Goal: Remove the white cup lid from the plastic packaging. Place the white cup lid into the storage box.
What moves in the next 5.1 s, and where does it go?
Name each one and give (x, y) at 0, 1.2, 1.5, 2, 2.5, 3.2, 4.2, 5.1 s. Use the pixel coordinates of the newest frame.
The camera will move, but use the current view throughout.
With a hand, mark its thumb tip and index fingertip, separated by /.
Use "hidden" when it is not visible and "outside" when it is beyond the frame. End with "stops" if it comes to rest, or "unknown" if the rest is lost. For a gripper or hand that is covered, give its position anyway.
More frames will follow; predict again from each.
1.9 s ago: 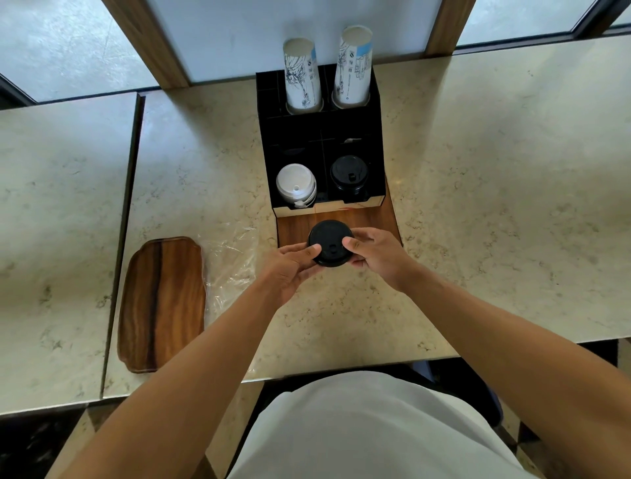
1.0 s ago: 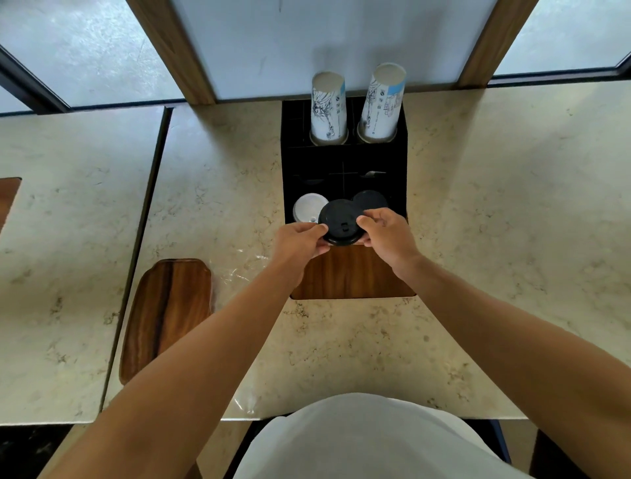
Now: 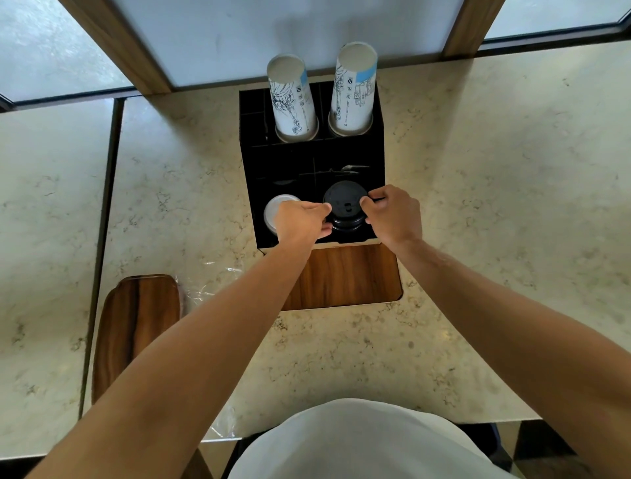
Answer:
clear plastic packaging: (212, 284) (212, 284) (212, 284) (212, 284) (245, 328) (290, 315) (314, 268) (320, 304)
left hand: (327, 208)/(324, 210) (308, 215)/(303, 225) (266, 253)/(268, 259) (171, 323)/(169, 322) (192, 350)/(190, 361) (249, 343)/(249, 336) (279, 355)/(292, 328) (300, 346)/(299, 341)
right hand: (364, 196)/(370, 195) (375, 220)/(373, 222) (337, 254)/(338, 258) (254, 321)/(263, 329) (234, 348)/(240, 354) (287, 335)/(285, 329) (331, 347)/(322, 334) (321, 338)/(317, 333)

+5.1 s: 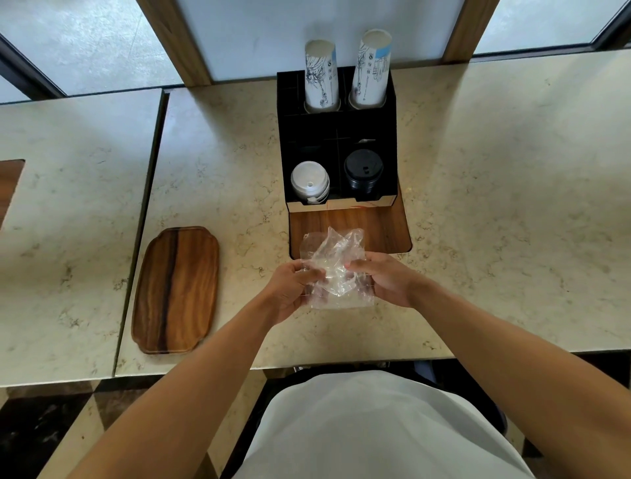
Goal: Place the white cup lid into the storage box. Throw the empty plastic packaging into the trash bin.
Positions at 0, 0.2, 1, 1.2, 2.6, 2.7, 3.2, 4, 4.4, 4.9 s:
clear plastic packaging: (335, 269) (335, 268) (335, 255) (336, 271) (376, 289) (383, 292) (448, 334) (537, 434) (491, 425) (446, 393)
left hand: (324, 275)/(323, 274) (321, 270)/(322, 274) (297, 258)/(316, 252) (308, 249)/(314, 268) (357, 283)/(354, 279) (369, 288)/(364, 283) (456, 341)/(443, 333) (574, 432)/(564, 417) (521, 415)/(525, 411) (469, 385)/(468, 381)
right hand: (344, 264)/(339, 266) (345, 263)/(341, 266) (360, 238)/(341, 249) (350, 245)/(336, 258) (398, 290)/(403, 284) (411, 301)/(416, 295) (501, 365)/(497, 353) outside (521, 464)/(531, 468) (469, 419)/(471, 420)

